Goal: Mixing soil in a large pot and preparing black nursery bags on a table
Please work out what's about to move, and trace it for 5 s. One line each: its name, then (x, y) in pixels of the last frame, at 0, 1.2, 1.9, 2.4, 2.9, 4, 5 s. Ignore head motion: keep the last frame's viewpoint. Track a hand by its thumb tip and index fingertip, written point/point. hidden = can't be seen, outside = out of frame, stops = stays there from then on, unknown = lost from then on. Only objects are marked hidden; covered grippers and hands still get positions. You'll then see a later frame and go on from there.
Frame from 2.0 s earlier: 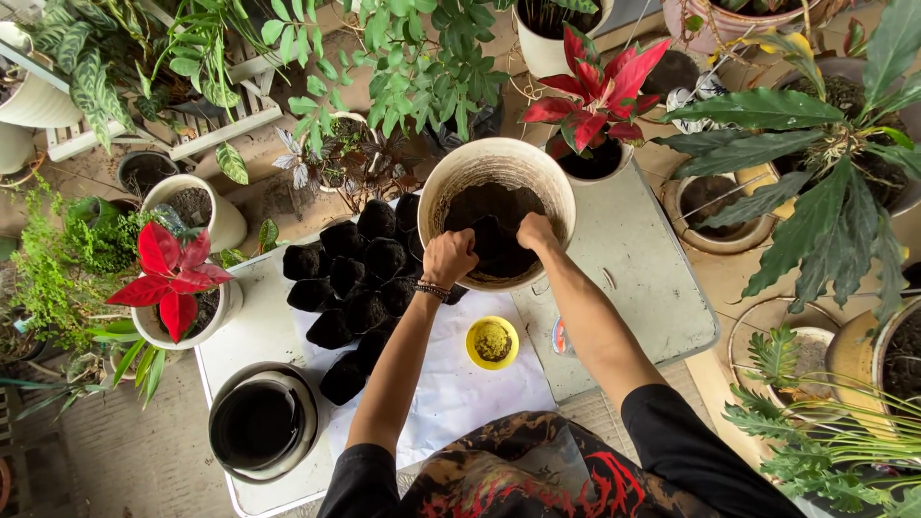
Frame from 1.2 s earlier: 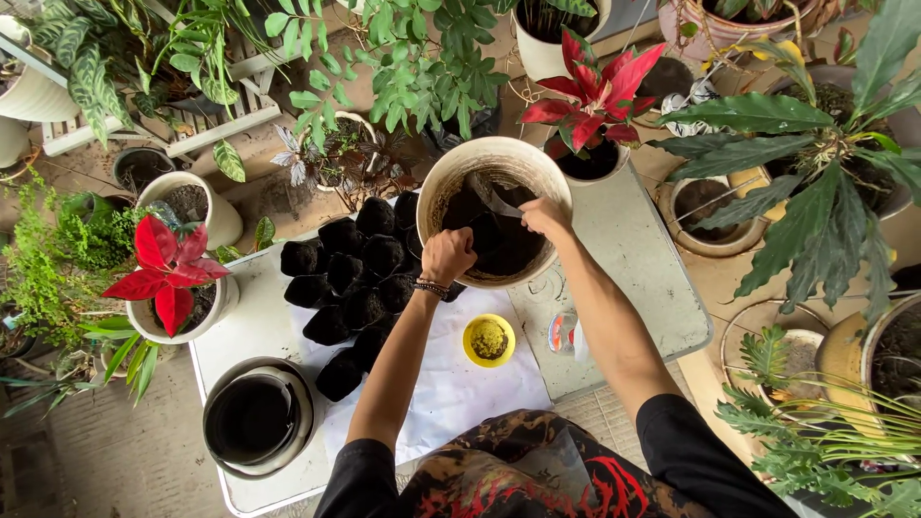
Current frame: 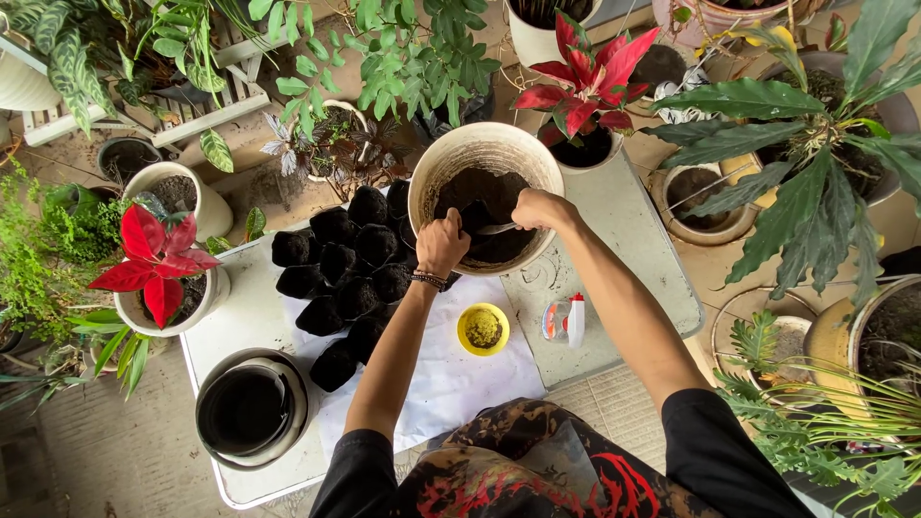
metal garden trowel: (497, 227) (538, 231) (528, 238) (533, 214) (509, 218) (489, 191) (502, 230)
right hand: (523, 222)/(527, 230) (544, 210)/(547, 220) (538, 222)/(536, 228) (565, 205)/(561, 203) (515, 221)/(516, 226) (511, 209)/(513, 201) (524, 227)/(528, 236)

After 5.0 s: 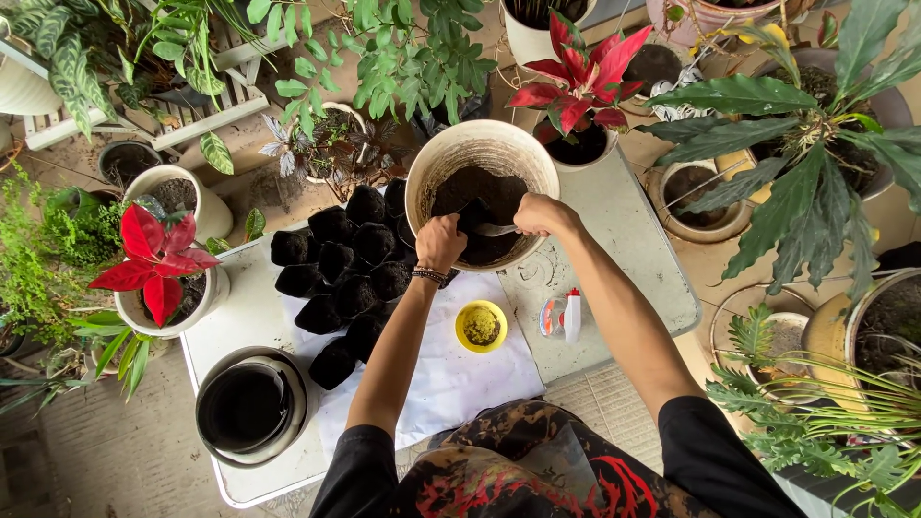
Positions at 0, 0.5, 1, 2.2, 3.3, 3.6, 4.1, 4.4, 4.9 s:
metal garden trowel: (498, 229) (512, 197) (499, 212) (482, 190) (496, 226) (501, 225) (515, 187) (509, 200) (509, 217)
right hand: (520, 226)/(524, 234) (531, 210)/(534, 211) (511, 231)/(512, 229) (512, 214)/(509, 199) (514, 229)/(527, 231) (534, 224)/(537, 235) (528, 201)/(528, 209) (520, 213)/(523, 219) (517, 233)/(520, 233)

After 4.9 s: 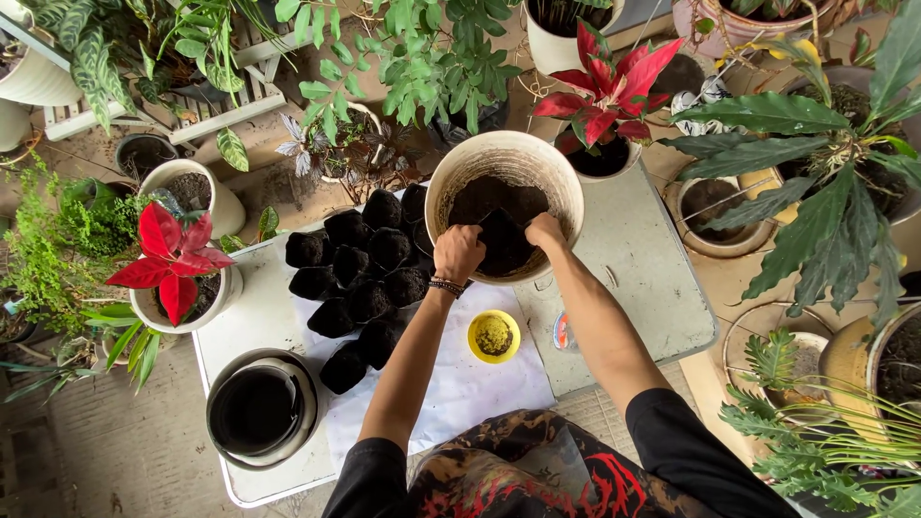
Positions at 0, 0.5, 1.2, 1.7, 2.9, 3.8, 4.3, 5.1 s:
metal garden trowel: (524, 223) (500, 202) (517, 210) (514, 235) (513, 207) (501, 192) (523, 225) (523, 222)
right hand: (532, 240)/(535, 239) (530, 222)/(530, 217) (559, 226)/(558, 216) (537, 236)/(545, 241) (528, 215)/(524, 208) (530, 205)/(528, 195) (565, 230)/(557, 223) (555, 226)/(561, 235)

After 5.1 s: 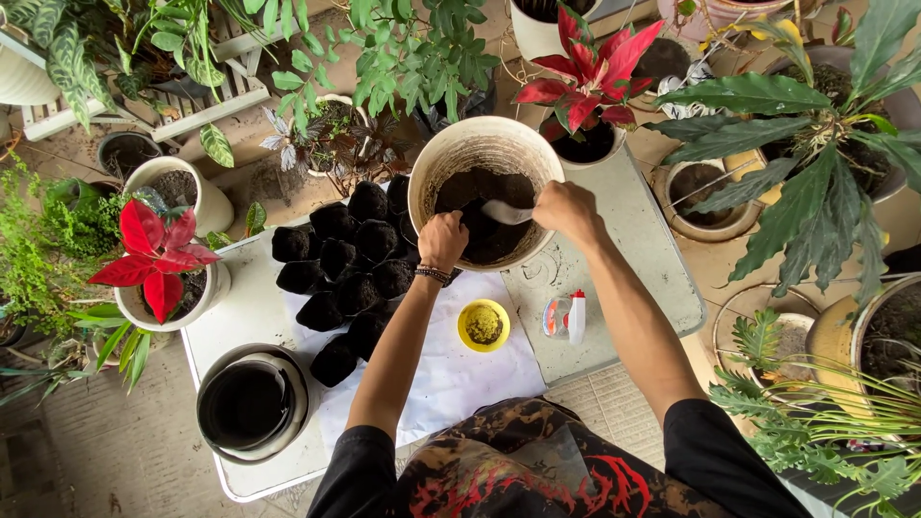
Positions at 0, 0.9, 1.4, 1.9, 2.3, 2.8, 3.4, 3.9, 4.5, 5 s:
metal garden trowel: (511, 213) (535, 217) (535, 218) (525, 229) (526, 229) (495, 192) (500, 183) (509, 178) (503, 209) (486, 194)
right hand: (542, 216)/(549, 225) (540, 201)/(543, 211) (545, 202)/(547, 213) (537, 221)/(537, 227) (540, 223)/(538, 223) (525, 198)/(523, 196) (527, 187)/(526, 189) (530, 196)/(531, 203) (514, 222)/(517, 223) (510, 211)/(508, 203)

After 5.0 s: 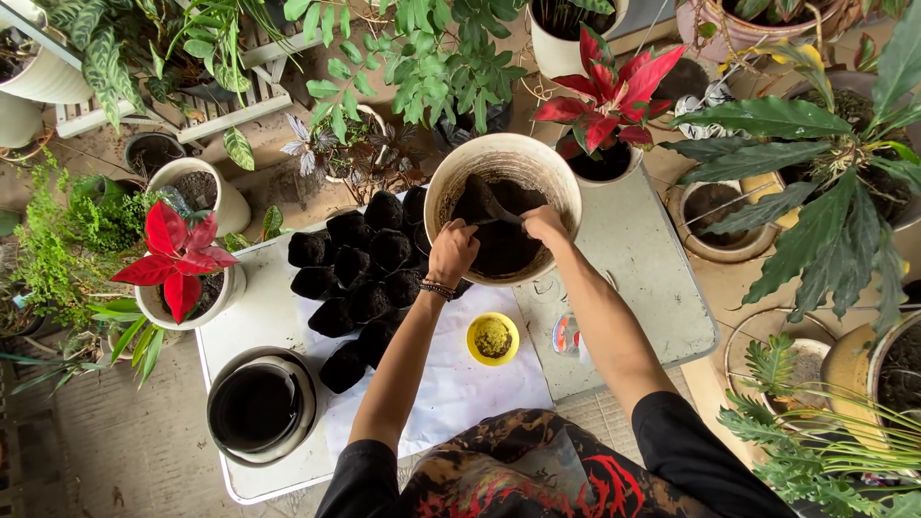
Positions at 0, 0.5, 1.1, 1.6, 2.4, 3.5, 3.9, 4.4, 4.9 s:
metal garden trowel: (499, 207) (506, 194) (522, 234) (507, 235) (528, 209) hidden hidden hidden hidden
left hand: (474, 239)/(479, 230) (473, 241)/(476, 231) (473, 241)/(474, 226) (473, 242)/(476, 225) (474, 245)/(476, 226) (466, 244)/(471, 231) (466, 237)/(461, 219) (457, 238)/(449, 211) (456, 236)/(452, 214)
right hand: (523, 225)/(522, 217) (541, 210)/(536, 201) (567, 242)/(559, 232) (538, 228)/(541, 234) (556, 219)/(568, 228) (507, 222)/(516, 231) (498, 218)/(511, 230) (496, 212)/(506, 224) (506, 216)/(516, 228)

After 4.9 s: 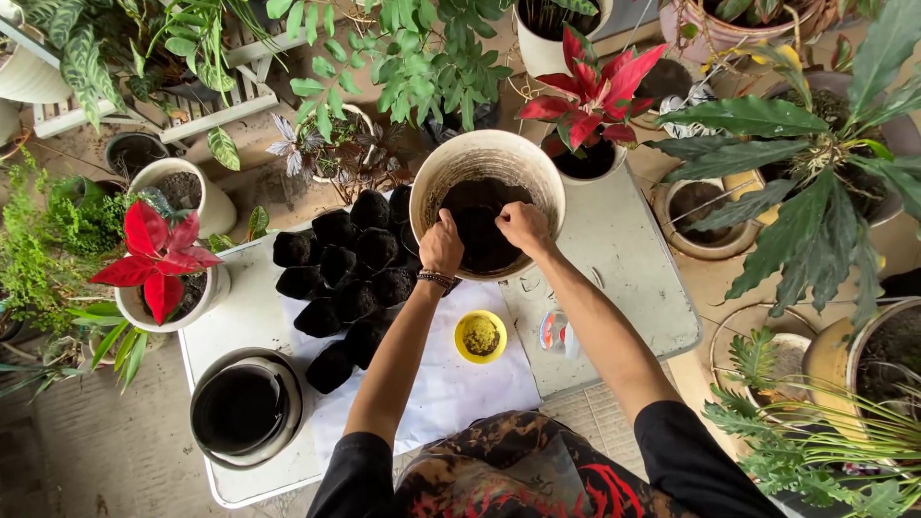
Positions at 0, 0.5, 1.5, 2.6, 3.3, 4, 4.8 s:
metal garden trowel: hidden hidden (513, 223) (499, 194) (500, 237) (499, 229) (489, 230)
left hand: (447, 235)/(441, 213) (440, 240)/(441, 218) (455, 242)/(458, 233) stops
right hand: (496, 215)/(506, 227) (512, 232)/(518, 230) (519, 247)/(524, 238) (523, 211)/(518, 210) (525, 235)/(526, 243) (519, 226)/(526, 225) (507, 221)/(511, 224)

